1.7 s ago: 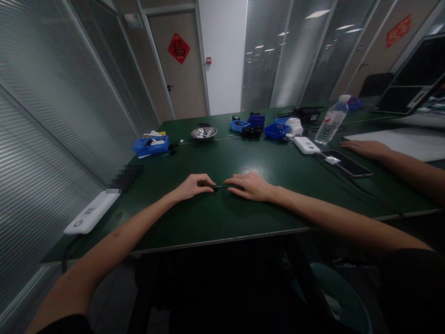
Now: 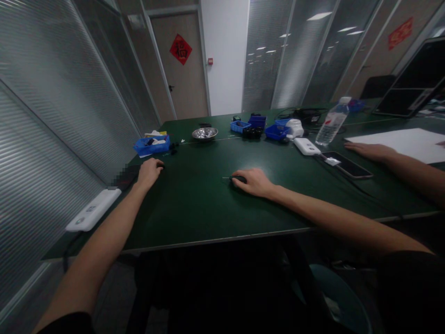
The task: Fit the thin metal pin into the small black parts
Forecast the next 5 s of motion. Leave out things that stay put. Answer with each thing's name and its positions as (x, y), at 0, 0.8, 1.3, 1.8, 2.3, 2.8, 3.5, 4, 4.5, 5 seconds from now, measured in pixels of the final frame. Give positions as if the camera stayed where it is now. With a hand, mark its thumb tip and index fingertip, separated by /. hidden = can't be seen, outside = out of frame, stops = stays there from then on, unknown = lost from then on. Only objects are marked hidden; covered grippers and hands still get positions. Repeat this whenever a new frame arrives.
black-handled tool with thin metal pin: (235, 178) (235, 178) (235, 179) (231, 183) (229, 185) (231, 181) (231, 186) (234, 180) stops
small black part: hidden hidden (162, 166) (209, 183) (214, 187) (215, 187) (213, 187) (213, 189) (216, 189) (176, 166)
left hand: (162, 168)/(164, 165) (158, 167)/(161, 164) (161, 167)/(164, 164) (207, 184)/(212, 178) (213, 188)/(217, 185) (215, 190)/(222, 180) (215, 191)/(219, 188) (215, 192)/(219, 190) (218, 193)/(224, 190) (178, 169)/(181, 165)
right hand: (234, 180)/(232, 177) (234, 181)/(232, 177) (234, 181)/(232, 178) (232, 186)/(227, 181) (232, 190)/(225, 182) (232, 186)/(227, 179) (233, 190)/(227, 184) (234, 184)/(230, 179) stops

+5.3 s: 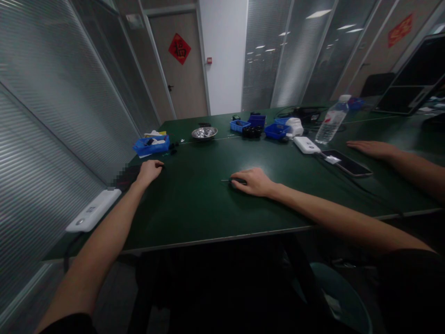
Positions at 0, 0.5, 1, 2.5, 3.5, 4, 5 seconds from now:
small black part: hidden hidden (160, 166) (209, 183) (215, 186) (212, 186) (169, 169)
left hand: (161, 169)/(164, 165) (160, 167)/(163, 165) (160, 166)/(164, 165) (210, 186)/(215, 180) (214, 188)/(222, 183) (214, 189)/(219, 185) (169, 172)/(173, 170)

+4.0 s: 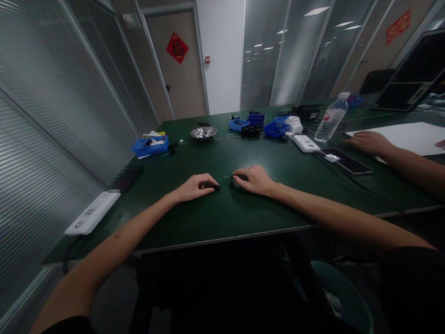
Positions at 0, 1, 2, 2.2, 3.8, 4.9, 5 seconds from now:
black-handled tool with thin metal pin: (236, 176) (237, 177) (236, 177) (236, 177) (236, 177) (232, 185) (232, 186)
small black part: (212, 186) (169, 170) (152, 169) (152, 169) hidden hidden hidden
small black part: hidden hidden hidden hidden (156, 168) (211, 185) (211, 186)
left hand: (214, 190)/(219, 186) (169, 173)/(172, 170) (152, 170)/(155, 167) (152, 170)/(156, 168) (157, 171)/(162, 168) (211, 187)/(216, 185) (211, 188)/(216, 185)
right hand: (235, 179)/(233, 176) (235, 179)/(234, 176) (235, 179)/(233, 176) (235, 179)/(233, 176) (234, 179)/(233, 177) (233, 190)/(228, 184) (233, 190)/(227, 184)

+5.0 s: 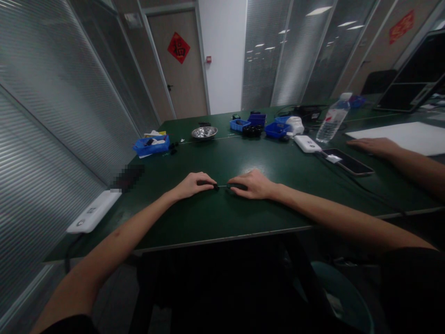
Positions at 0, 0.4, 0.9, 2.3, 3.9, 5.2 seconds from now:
black-handled tool with thin metal pin: (232, 186) (230, 186) (235, 176) stops
small black part: (212, 186) (216, 187) (215, 187) (164, 166) (154, 169) hidden
left hand: (212, 187)/(217, 185) (216, 190)/(222, 186) (215, 190)/(221, 175) (164, 170)/(165, 167) (156, 170)/(157, 167) (155, 169)/(156, 168)
right hand: (233, 190)/(228, 184) (230, 191)/(224, 183) (235, 180)/(233, 175) stops

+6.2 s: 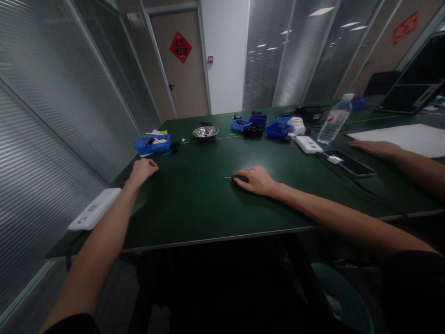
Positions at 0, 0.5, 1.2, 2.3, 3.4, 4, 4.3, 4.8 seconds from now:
small black part: hidden hidden hidden (155, 171) (155, 172) (163, 167) (168, 164) (172, 167)
left hand: (157, 170)/(157, 169) (157, 170)/(158, 168) (157, 169)/(160, 167) (155, 171)/(156, 170) (158, 171)/(157, 170) (162, 167)/(164, 167) (166, 168)/(169, 167) (174, 168)/(174, 166)

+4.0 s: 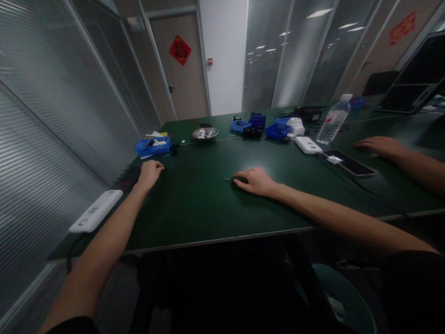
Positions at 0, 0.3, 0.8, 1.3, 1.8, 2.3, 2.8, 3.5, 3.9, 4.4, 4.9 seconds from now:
black-handled tool with thin metal pin: (237, 179) (236, 179) (236, 179) (232, 185) (231, 186) (230, 188) (230, 186) (235, 178) stops
small black part: (163, 169) (168, 166) (172, 169) (211, 184) (212, 186) (213, 188) (216, 187) (215, 187) (203, 177) (164, 168) (159, 167)
left hand: (163, 169)/(164, 169) (167, 169)/(169, 168) (174, 169)/(174, 168) (211, 187)/(215, 180) (212, 189)/(216, 185) (212, 190)/(216, 186) (215, 191)/(220, 185) (215, 190)/(223, 187) (203, 181)/(209, 178) (165, 170)/(168, 167) (161, 169)/(162, 165)
right hand: (236, 182)/(234, 177) (236, 182)/(234, 177) (235, 182)/(234, 177) (232, 189)/(227, 183) (232, 189)/(227, 184) (232, 192)/(226, 185) (229, 189)/(226, 184) (234, 180)/(233, 178) stops

